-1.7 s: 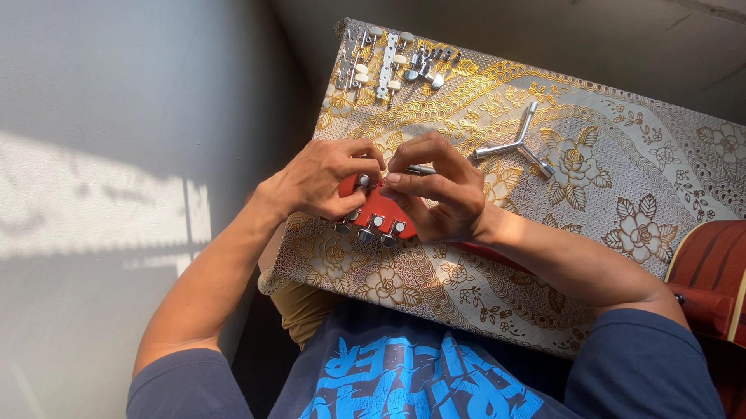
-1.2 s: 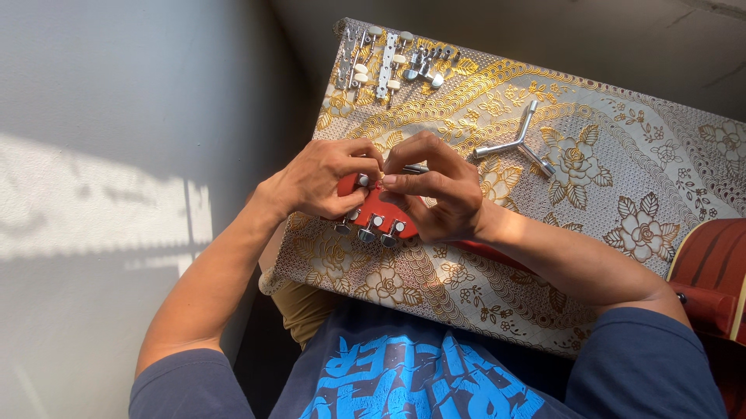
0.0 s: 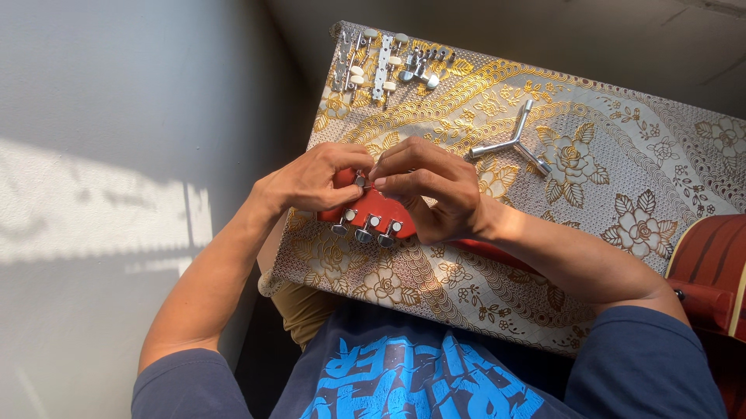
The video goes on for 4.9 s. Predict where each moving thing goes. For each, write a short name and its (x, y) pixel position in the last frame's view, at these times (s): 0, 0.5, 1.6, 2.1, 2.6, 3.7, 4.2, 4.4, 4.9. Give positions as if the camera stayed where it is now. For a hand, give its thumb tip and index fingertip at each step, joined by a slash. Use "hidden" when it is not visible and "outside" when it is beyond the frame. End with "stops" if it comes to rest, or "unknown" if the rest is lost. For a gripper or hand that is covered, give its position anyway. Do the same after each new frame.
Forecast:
right hand: (385, 185)/(376, 191) (380, 184)/(375, 180) (380, 180)/(383, 174) (381, 172)/(385, 163) (379, 175)/(379, 169) (376, 184)/(376, 182) (377, 180)/(376, 178) stops

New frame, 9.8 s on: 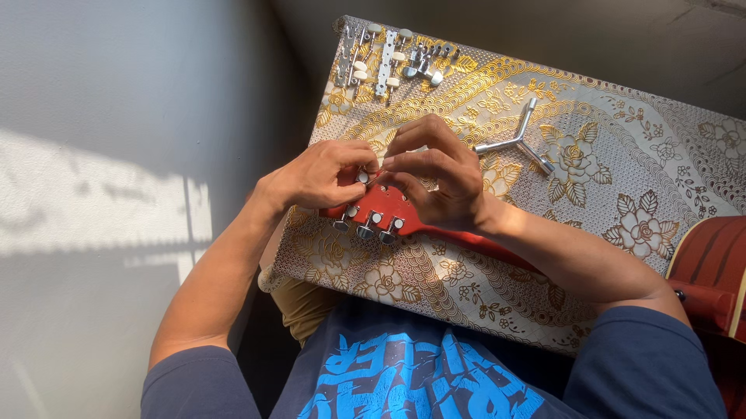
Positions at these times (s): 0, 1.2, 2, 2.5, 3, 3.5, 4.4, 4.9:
right hand: (382, 173)/(383, 166) (385, 169)/(388, 162) (388, 165)/(390, 156) stops

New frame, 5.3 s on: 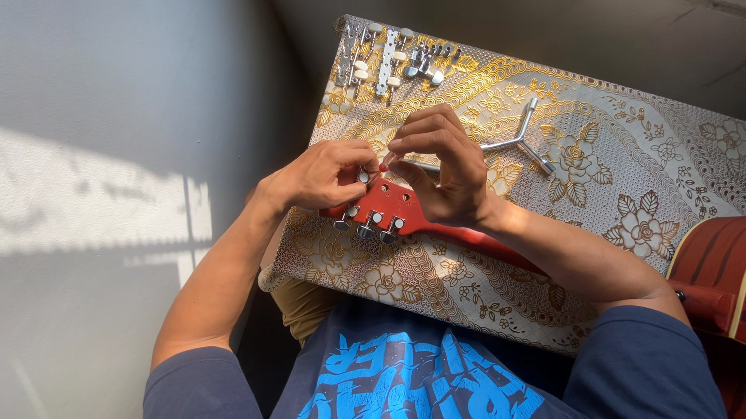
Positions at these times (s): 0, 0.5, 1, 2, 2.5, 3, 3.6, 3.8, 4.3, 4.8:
left hand: (363, 186)/(366, 182) (362, 185)/(367, 181) (362, 185)/(367, 180) (364, 186)/(368, 180) (365, 183)/(370, 178) (363, 181)/(371, 179) (361, 187)/(368, 179) (366, 184)/(373, 177) (365, 182)/(376, 171) (366, 182)/(378, 161)
right hand: (392, 161)/(392, 147) (388, 163)/(389, 155) (387, 169)/(393, 161) (378, 181)/(382, 172) (378, 180)/(384, 161) (383, 168)/(381, 162) (391, 162)/(383, 161) (396, 164)/(389, 158) (406, 168)/(410, 164) (385, 179)/(388, 174)

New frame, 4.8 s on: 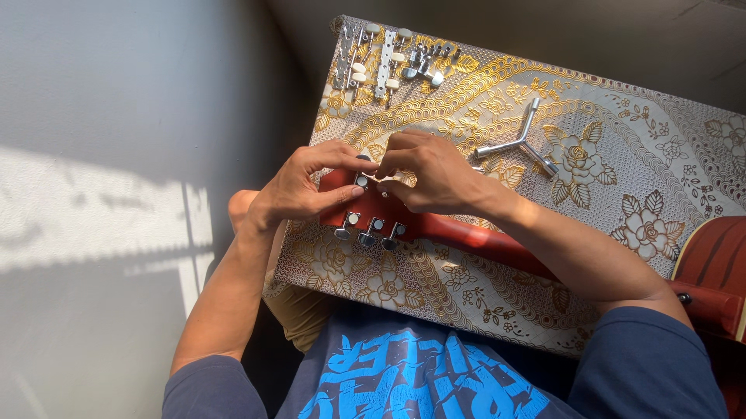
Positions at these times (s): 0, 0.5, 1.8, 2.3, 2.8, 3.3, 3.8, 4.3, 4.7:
small screwdriver with clear and red handle: hidden hidden (448, 208) (448, 208) (448, 208) (448, 208) (448, 208) (437, 192) (429, 181)
chrome tuning peg: (362, 176) (359, 156) hidden (417, 80) (415, 91) (413, 95) (409, 88) stops
left hand: (364, 192)/(376, 170) (363, 176)/(369, 144) (362, 169)/(371, 161) (360, 169)/(369, 164) (360, 167)/(368, 163) (357, 164)/(369, 162) (374, 176)/(372, 177) (400, 242)/(399, 215) (410, 253)/(406, 223)
right hand: (384, 186)/(387, 182) (368, 172)/(372, 165) (444, 98)/(449, 99) (419, 81)/(426, 83) (433, 74)/(427, 79) (415, 80)/(416, 86) (415, 166)/(421, 150) (431, 204)/(426, 189) (442, 197)/(441, 184)

